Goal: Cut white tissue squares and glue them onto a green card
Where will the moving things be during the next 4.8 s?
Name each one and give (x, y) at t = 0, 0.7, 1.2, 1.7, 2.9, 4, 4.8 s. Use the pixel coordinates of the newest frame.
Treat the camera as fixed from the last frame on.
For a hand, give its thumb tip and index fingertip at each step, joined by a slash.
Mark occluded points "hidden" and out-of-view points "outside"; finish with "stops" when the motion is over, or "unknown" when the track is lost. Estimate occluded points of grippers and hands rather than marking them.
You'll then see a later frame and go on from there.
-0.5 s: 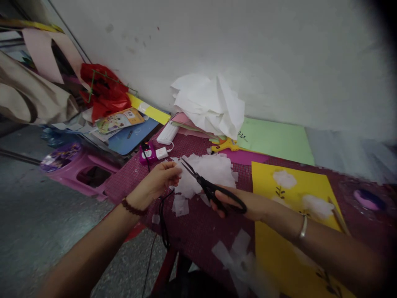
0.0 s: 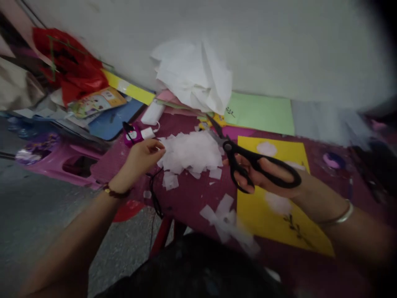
black scissors: (243, 159) (298, 228) (276, 230) (244, 210) (222, 202) (209, 179) (198, 168)
white tissue strip: (212, 219) (222, 222) (198, 177) (181, 156) (184, 177) (174, 160) (166, 153)
left hand: (165, 150)/(163, 150) (217, 227)/(225, 227) (190, 172)/(186, 172) (178, 150)/(167, 151) (181, 185)/(181, 183) (180, 159)/(177, 165) (169, 149)/(164, 156)
right hand: (258, 160)/(233, 168) (319, 253)/(288, 242) (297, 258)/(257, 224) (266, 225)/(238, 239) (224, 204)/(217, 221) (203, 193)/(197, 182) (193, 173)/(193, 177)

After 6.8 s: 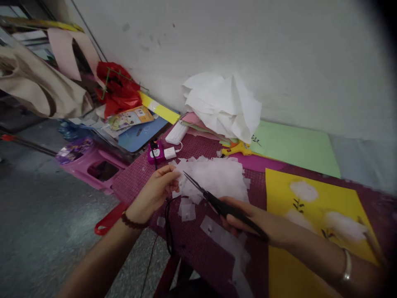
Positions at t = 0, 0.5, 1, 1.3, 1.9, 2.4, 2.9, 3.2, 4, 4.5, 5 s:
black scissors: (222, 208) (220, 202) (238, 205) (274, 235) (317, 274) (269, 273) (234, 227) (229, 215) (233, 213) (227, 206) (236, 210)
white tissue strip: (220, 235) (220, 235) (220, 235) (220, 235) (236, 245) (187, 209) (188, 194) (190, 188) (187, 179) (191, 179) (188, 171)
left hand: (184, 174)/(177, 177) (191, 177)/(185, 180) (187, 178)/(185, 179) (211, 218)/(214, 216) (229, 242)/(255, 232) (190, 213)/(186, 204) (189, 200)/(190, 184) (190, 194)/(193, 183) (190, 177)/(184, 175) (196, 180)/(190, 179) (192, 177)/(187, 175)
right hand: (220, 217)/(217, 219) (215, 211)/(212, 209) (249, 219)/(243, 229) (294, 255)/(274, 261) outside outside/(245, 275) (237, 239)/(217, 230) (230, 222)/(215, 219) (238, 219)/(233, 233) (231, 211)/(227, 221) (240, 217)/(230, 228)

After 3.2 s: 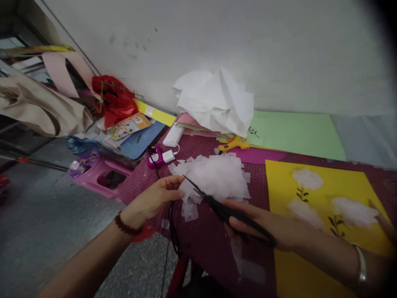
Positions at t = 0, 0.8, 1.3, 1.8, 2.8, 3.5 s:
black scissors: (226, 213) (229, 211) (224, 204) (232, 207) (228, 202) (229, 208)
white tissue strip: (189, 190) (184, 180) (189, 180) (185, 173) (194, 174) (188, 172)
left hand: (187, 196)/(191, 184) (187, 179)/(181, 177) (192, 181)/(187, 180) (188, 179)/(184, 177) (199, 179)/(194, 179) (191, 178)/(184, 177)
right hand: (225, 221)/(215, 218) (232, 217)/(232, 230) (225, 210)/(227, 219) (234, 215)/(230, 225) (224, 212)/(219, 207) (231, 214)/(230, 223)

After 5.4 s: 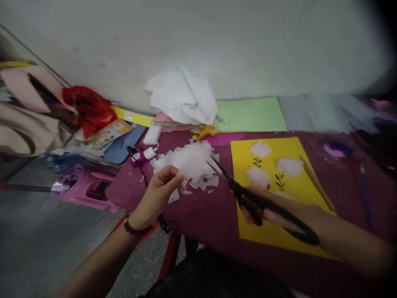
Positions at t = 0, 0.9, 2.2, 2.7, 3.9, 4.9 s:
black scissors: (251, 199) (203, 179) (197, 178) (199, 181) (195, 178) (194, 179)
white tissue strip: (190, 168) (170, 171) (157, 167) (165, 169) (164, 167) (162, 165)
left hand: (184, 176)/(180, 181) (171, 170)/(170, 175) (161, 164)/(160, 168) (168, 173)/(167, 172) (164, 170)/(161, 172) (164, 167)/(163, 168)
right hand: (257, 212)/(245, 211) (198, 185)/(196, 183) (192, 184)/(193, 188) (196, 186)/(196, 188) (192, 183)/(196, 189) (194, 182)/(193, 191)

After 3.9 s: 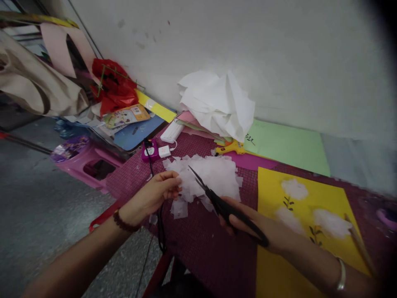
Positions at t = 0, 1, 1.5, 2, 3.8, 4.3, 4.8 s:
black scissors: (223, 208) (222, 209) (335, 269) (361, 291) (320, 296) outside outside
smaller white tissue sheet: hidden hidden hidden hidden (204, 169) (201, 174) (169, 167)
left hand: (183, 181)/(178, 182) (184, 178)/(181, 178) (202, 164)/(201, 162) unknown
right hand: (226, 220)/(217, 219) (230, 221)/(215, 221) (365, 290)/(304, 262) outside outside outside/(284, 282) outside/(284, 288)

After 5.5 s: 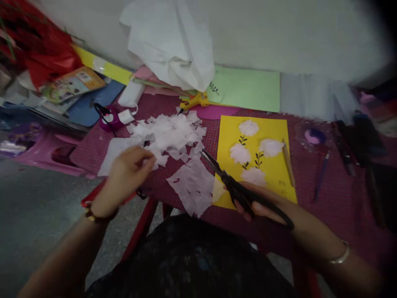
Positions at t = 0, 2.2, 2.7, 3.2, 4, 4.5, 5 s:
black scissors: (242, 193) hidden hidden (275, 269) (205, 195) (205, 184) (209, 186)
large torn white tissue sheet: (194, 186) (197, 185) (175, 200) (175, 215) (159, 165) (167, 156) (167, 158)
left hand: (150, 157)/(150, 156) (198, 190)/(189, 199) (166, 212)/(166, 207) (172, 215)/(175, 198) (153, 165)/(155, 151) (164, 157)/(164, 145) (160, 151)/(165, 142)

